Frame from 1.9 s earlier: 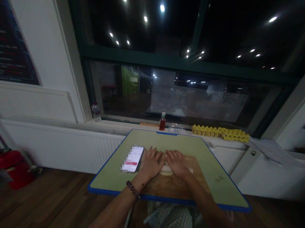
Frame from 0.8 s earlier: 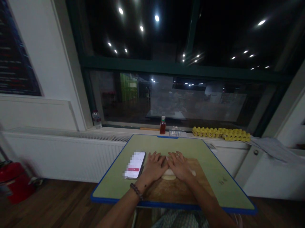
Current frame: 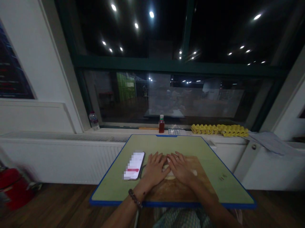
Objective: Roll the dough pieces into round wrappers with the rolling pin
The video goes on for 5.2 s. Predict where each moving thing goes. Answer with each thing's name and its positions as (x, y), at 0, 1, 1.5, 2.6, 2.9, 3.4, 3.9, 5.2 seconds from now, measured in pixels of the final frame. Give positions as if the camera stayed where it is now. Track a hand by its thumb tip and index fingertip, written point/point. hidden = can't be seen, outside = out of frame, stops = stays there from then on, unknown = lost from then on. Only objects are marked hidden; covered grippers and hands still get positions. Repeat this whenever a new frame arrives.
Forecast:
wooden rolling pin: (173, 172) (172, 167) (173, 169) (171, 165) stops
left hand: (170, 167)/(167, 158) (166, 159)/(163, 153) (169, 163)/(166, 156) (167, 155)/(161, 148) (170, 161)/(167, 153) (169, 159)/(165, 157) (169, 162)/(168, 158) (166, 157)/(165, 149)
right hand: (170, 164)/(166, 159) (174, 160)/(172, 157) (175, 165)/(172, 160) (173, 157)/(172, 153) (174, 164)/(172, 159) (173, 158)/(171, 157) (174, 163)/(174, 155) (175, 160)/(172, 156)

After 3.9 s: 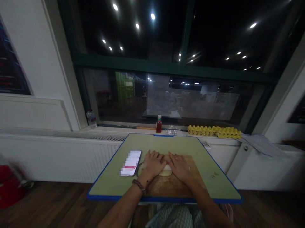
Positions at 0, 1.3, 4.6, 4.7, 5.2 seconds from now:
left hand: (165, 161)/(164, 158) (162, 156)/(161, 149) (162, 154)/(158, 153) (162, 154)/(159, 153) (164, 156)/(161, 155)
right hand: (170, 162)/(170, 154) (171, 159)/(168, 155) (170, 154)/(169, 154) (170, 154)/(169, 154) (171, 157)/(169, 155)

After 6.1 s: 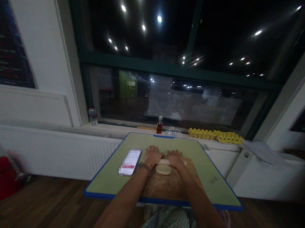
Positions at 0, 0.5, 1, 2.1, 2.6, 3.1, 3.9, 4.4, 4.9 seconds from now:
wooden rolling pin: (166, 162) (165, 161) (166, 163) (166, 167) (167, 170) (167, 173) (168, 169) (168, 170) (167, 172)
left hand: (162, 153)/(158, 150) (161, 152)/(156, 150) (162, 155)/(161, 157) (165, 163)/(164, 155) (160, 156)/(157, 149) (160, 160)/(160, 154) (160, 154)/(157, 150) (159, 157)/(158, 152) (160, 158)/(160, 155)
right hand: (167, 158)/(169, 153) (169, 154)/(167, 153) (169, 156)/(167, 154) (166, 154)/(165, 152) (164, 159)/(162, 155) (164, 162)/(162, 156) (161, 162)/(162, 157) (164, 157)/(165, 151) unknown

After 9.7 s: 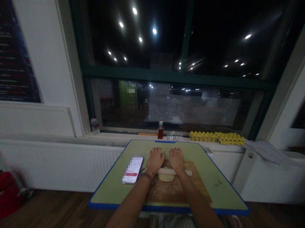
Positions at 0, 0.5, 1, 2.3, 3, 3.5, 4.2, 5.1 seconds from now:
wooden rolling pin: (169, 172) (169, 171) (168, 168) (182, 157) (182, 157) (181, 157) (181, 158) (177, 164)
flat round piece of dough: (166, 176) (166, 176) (166, 176) hidden (163, 164) (165, 168) (162, 170) (168, 173)
right hand: (172, 153)/(170, 150) (170, 148)/(167, 149) (167, 165)/(163, 160) (180, 155)/(180, 154) (180, 155)/(180, 154) (179, 155)/(180, 155) (178, 155)/(180, 155) (170, 162)/(172, 161)

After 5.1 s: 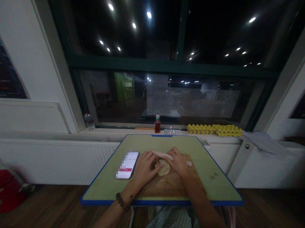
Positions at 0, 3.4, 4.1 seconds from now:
wooden rolling pin: (172, 158) (162, 160) (164, 161)
left hand: (160, 164)/(158, 161) (157, 151)/(153, 150) (158, 152)/(154, 152)

